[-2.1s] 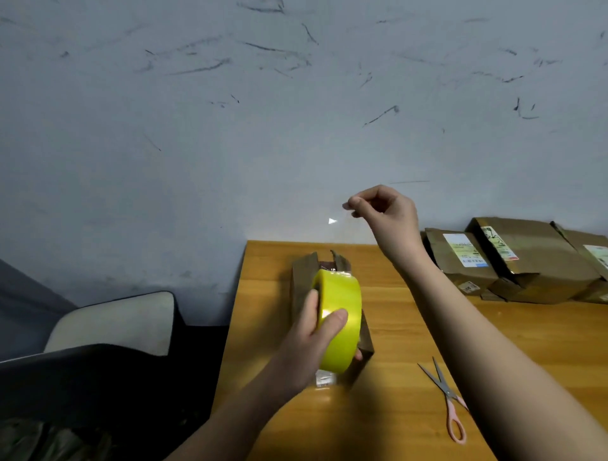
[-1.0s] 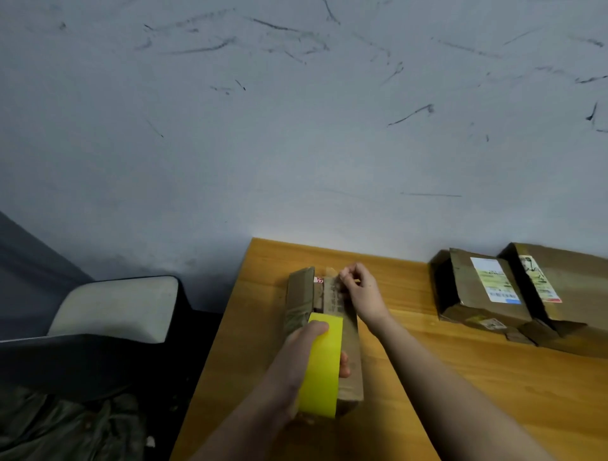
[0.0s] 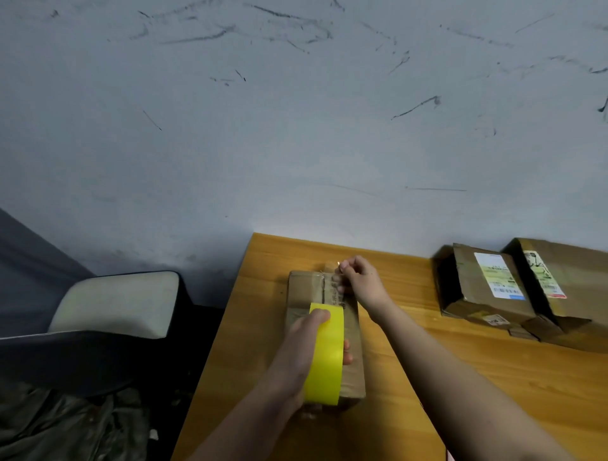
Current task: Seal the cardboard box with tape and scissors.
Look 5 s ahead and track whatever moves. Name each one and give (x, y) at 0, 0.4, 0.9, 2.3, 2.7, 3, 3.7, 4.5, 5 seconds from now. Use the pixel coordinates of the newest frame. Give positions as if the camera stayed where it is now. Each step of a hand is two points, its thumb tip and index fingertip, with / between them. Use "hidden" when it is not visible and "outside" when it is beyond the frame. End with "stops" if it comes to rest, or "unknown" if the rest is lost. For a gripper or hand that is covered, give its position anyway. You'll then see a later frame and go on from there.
yellow tape roll: (325, 354) (329, 349) (332, 336) (333, 334) (333, 337) (330, 337) (325, 349) (311, 344) (323, 336)
left hand: (330, 311)/(340, 319) (344, 332)/(341, 328) (335, 306)/(341, 308) (344, 306)/(346, 310) (340, 310)/(342, 312) (336, 311)/(342, 313) (330, 317)/(335, 321) (318, 308)/(298, 310) (332, 296)/(331, 300)
right hand: (343, 264)/(344, 269) (338, 263)/(338, 269) (330, 254)/(330, 257) (325, 254)/(330, 255) (326, 249)/(331, 252) (327, 246)/(328, 253) (327, 254)/(328, 259) (324, 253)/(323, 259) (323, 260)/(324, 268)

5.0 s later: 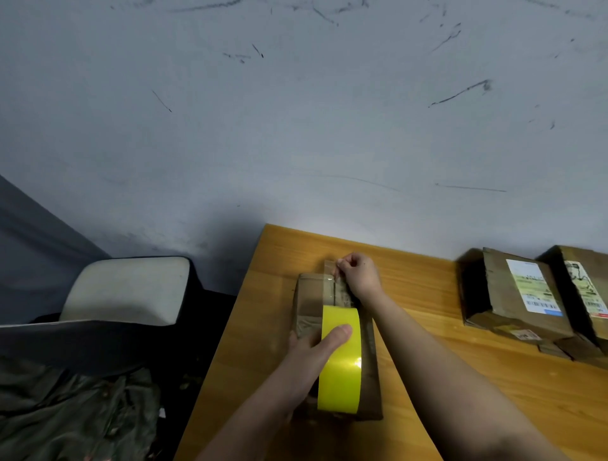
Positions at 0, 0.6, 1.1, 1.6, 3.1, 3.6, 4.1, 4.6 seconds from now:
small cardboard box with printed characters: (336, 344) (336, 344) (338, 345) (337, 345) (335, 348) (335, 349) (328, 359) (328, 359)
left hand: (353, 317)/(349, 314) (348, 320)/(331, 323) (352, 328)/(342, 325) (348, 329)/(338, 328) (342, 324)/(336, 327) (342, 324)/(337, 328) (348, 331)/(338, 330) (284, 387)/(300, 328)
right hand: (339, 261)/(341, 271) (334, 259)/(337, 271) (337, 269)/(339, 272) (332, 273)/(342, 276) (344, 289)/(345, 268) (339, 291)/(320, 283) (299, 435)/(342, 353) (318, 394)/(366, 351)

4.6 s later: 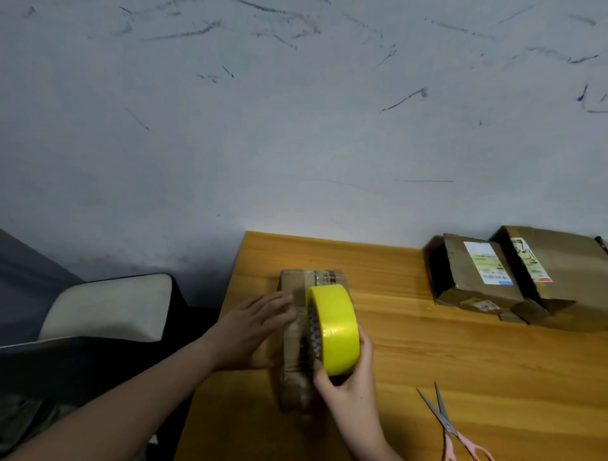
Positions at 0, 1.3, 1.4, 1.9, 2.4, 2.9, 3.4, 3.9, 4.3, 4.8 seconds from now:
yellow tape roll: (333, 329) (369, 300) (368, 300) (364, 309) (366, 308) (361, 310) (361, 307) (425, 331) stops
small cardboard box with printed characters: (309, 337) (334, 329) (333, 329) (327, 337) (332, 333) (334, 335) (334, 334) (337, 333) stops
left hand: (276, 369)/(287, 317) (290, 325)/(331, 261) (288, 336)/(322, 266) (290, 351)/(308, 275) (319, 359)/(319, 276) (332, 365)/(321, 303) (331, 363)/(340, 293) (332, 364)/(334, 287) (345, 367)/(350, 293) (397, 368)/(375, 286)
right hand: (307, 362)/(345, 319) (400, 330)/(379, 284) (401, 328)/(379, 282) (399, 334)/(367, 291) (400, 330)/(370, 289) (372, 335)/(374, 294) (374, 328)/(378, 298) (434, 347)/(429, 304) (430, 348)/(428, 306) (427, 346)/(428, 306)

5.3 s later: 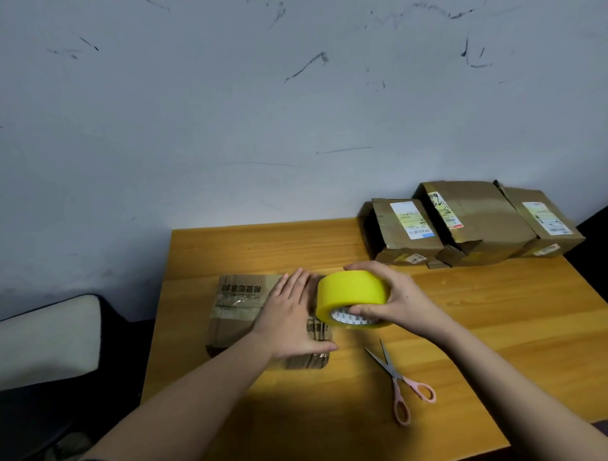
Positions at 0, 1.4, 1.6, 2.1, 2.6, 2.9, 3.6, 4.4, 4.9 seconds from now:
yellow tape roll: (352, 299) (324, 320) (319, 342) (309, 357) (309, 363) (317, 382) (269, 369) (272, 374) (274, 374)
small cardboard box with printed characters: (272, 319) (235, 321) (237, 308) (239, 298) (241, 298) (241, 294) (251, 275) (246, 296) (246, 296)
left hand: (339, 345)/(313, 270) (302, 308)/(284, 271) (293, 319)/(295, 277) (298, 307)/(286, 266) (295, 309)/(287, 268) (292, 311)/(287, 268) (273, 311)/(280, 272) (277, 357)/(264, 361) (275, 352)/(268, 356)
right hand: (346, 312)/(343, 265) (314, 330)/(317, 292) (309, 336)/(316, 312) (302, 335)/(305, 334) (302, 328)/(308, 330) (302, 340)/(311, 343) (274, 346)/(278, 347) (389, 385)/(403, 363) (393, 391)/(416, 391)

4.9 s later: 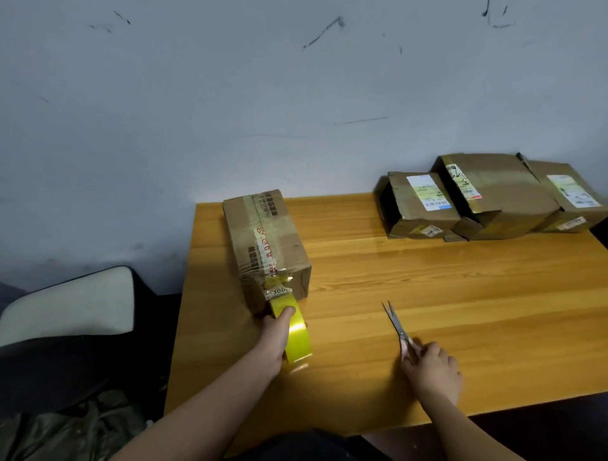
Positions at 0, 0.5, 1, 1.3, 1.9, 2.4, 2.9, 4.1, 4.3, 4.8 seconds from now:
yellow tape roll: (292, 327) (287, 338) (283, 343) (283, 343) (280, 350) (247, 362) (250, 381) stops
small cardboard box with printed characters: (267, 249) (267, 249) (267, 249) (267, 249) (267, 249) (267, 249) (267, 249) (264, 263) (266, 260) (261, 256)
pink-handled scissors: (406, 340) (357, 333) (312, 308) (305, 301) (309, 313) (309, 352) (311, 360) stops
left hand: (292, 308)/(287, 314) (284, 318)/(283, 325) (280, 324)/(280, 332) (281, 322)/(278, 330) (273, 341)/(271, 341) (269, 382)/(259, 352) (275, 347)/(261, 328) (262, 225)/(257, 209) (265, 221)/(254, 201) (242, 201)/(231, 229)
right hand: (404, 350)/(428, 352) (376, 342)/(372, 341) (320, 322)/(329, 312) (312, 311)/(325, 305) (316, 324)/(331, 312) (319, 359)/(325, 342) (291, 308)/(296, 290) (267, 235)/(269, 218) (267, 240)/(271, 219) (286, 244)/(291, 228)

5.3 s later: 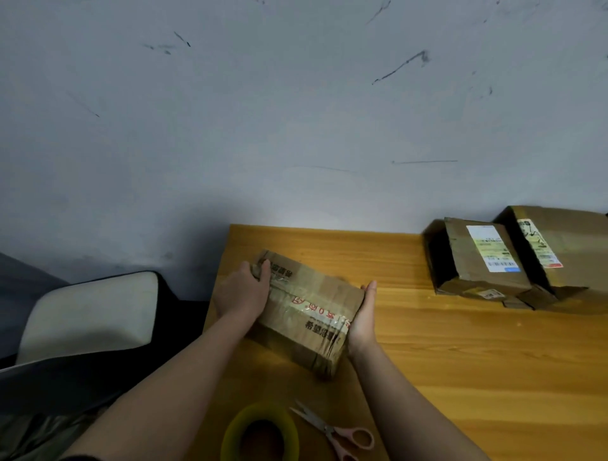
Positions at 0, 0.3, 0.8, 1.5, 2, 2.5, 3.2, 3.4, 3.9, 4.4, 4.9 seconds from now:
yellow tape roll: (260, 437) (260, 437) (260, 437) (260, 437) (267, 428) (318, 394) (326, 387) (330, 381) (341, 356) (338, 332) (330, 311)
small cardboard box with printed characters: (302, 312) (305, 308) (303, 309) (298, 326) stops
left hand: (265, 259)/(252, 277) (264, 258)/(250, 276) (258, 273)/(257, 278) (243, 325)/(232, 314) outside/(261, 447) outside/(308, 444) (328, 425)/(345, 419) outside/(354, 397) (352, 429)/(362, 375) (341, 429)/(356, 363) (338, 405)/(352, 349)
right hand: (372, 285)/(341, 290) (341, 294)/(357, 301) (338, 291)/(346, 291) (351, 306)/(379, 296) (366, 363)/(368, 351) (328, 373)/(313, 375) (337, 367)/(330, 361) (345, 347)/(332, 354) (364, 330)/(343, 322) (358, 366)/(351, 349) (351, 394)/(350, 375)

